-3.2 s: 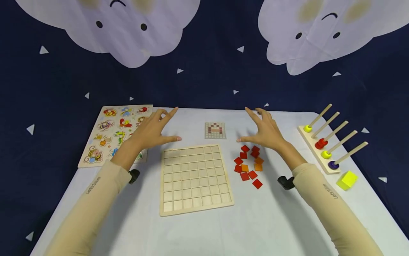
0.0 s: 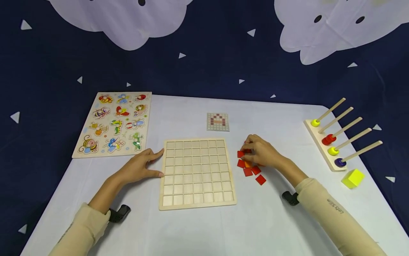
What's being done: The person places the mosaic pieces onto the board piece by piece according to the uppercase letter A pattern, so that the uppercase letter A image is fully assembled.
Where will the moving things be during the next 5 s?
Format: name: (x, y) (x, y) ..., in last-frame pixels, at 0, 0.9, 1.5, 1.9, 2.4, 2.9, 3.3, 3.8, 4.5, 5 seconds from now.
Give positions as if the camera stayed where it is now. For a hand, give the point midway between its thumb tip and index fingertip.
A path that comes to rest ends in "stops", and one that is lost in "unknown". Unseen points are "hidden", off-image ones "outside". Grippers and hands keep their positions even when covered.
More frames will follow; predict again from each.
red square mosaic tile: (241, 154) (208, 144) (198, 142) stops
red square mosaic tile: (260, 148) (260, 148) (260, 148) (260, 148) (260, 148) (260, 148) (260, 148) (259, 148) (251, 145) (227, 144)
right hand: (243, 156) (209, 145) (199, 143) (197, 146) (198, 147) (232, 139) (258, 146) (260, 149) (253, 148) (228, 148)

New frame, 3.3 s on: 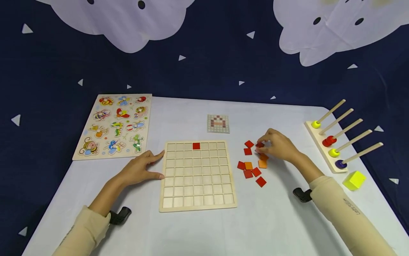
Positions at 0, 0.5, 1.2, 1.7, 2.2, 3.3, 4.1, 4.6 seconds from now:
red square mosaic tile: (259, 149) (259, 149) (251, 146) (227, 146) (205, 147) (187, 152) stops
right hand: (258, 147) (261, 151) (253, 150) (228, 149) (206, 149) (189, 155) (189, 155) (198, 149)

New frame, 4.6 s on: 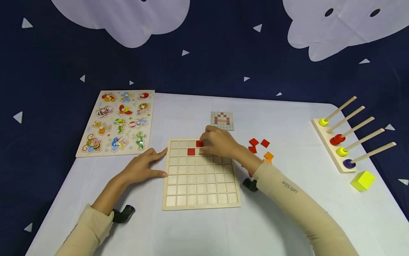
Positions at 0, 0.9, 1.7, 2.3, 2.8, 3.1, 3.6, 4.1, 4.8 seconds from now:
red square mosaic tile: (254, 142) (253, 142) (250, 141) (226, 144) (201, 151) (192, 154) (182, 159) stops
right hand: (201, 148) (255, 141) (253, 142) (227, 147) (203, 153) (194, 157) (184, 161) (183, 162) (192, 155)

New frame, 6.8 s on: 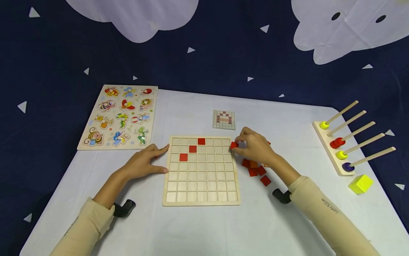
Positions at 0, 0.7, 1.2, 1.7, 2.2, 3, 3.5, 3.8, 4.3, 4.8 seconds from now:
red square mosaic tile: (234, 146) (207, 155) (192, 162) (184, 165) stops
red square mosaic tile: (266, 143) (266, 143) (266, 143) (266, 143) (266, 143) (266, 143) (265, 143) (265, 144) (261, 145) (241, 149)
right hand: (235, 148) (207, 156) (193, 165) (185, 167) (183, 168) (240, 147) (267, 143) (267, 145) (264, 146) (242, 151)

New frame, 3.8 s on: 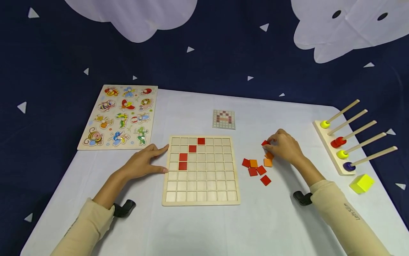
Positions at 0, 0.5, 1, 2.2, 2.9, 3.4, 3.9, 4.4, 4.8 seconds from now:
red square mosaic tile: (265, 144) (261, 145) (241, 148) (185, 173) (182, 175) stops
right hand: (268, 145) (264, 146) (242, 150) (185, 176) (183, 178) (189, 170) (237, 158) (247, 164) (243, 160)

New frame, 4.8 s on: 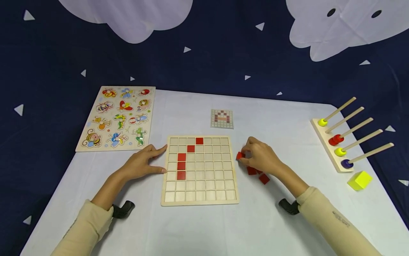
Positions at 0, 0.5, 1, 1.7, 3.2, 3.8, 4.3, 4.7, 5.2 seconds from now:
red square mosaic tile: (240, 156) (220, 147) (208, 148) stops
red square mosaic tile: (252, 171) (252, 171) (252, 171) (252, 171) (252, 172) (235, 161) (217, 156) stops
right hand: (242, 159) (221, 149) (209, 149) (208, 151) (253, 174) (236, 164) (218, 158) (217, 159) (235, 158)

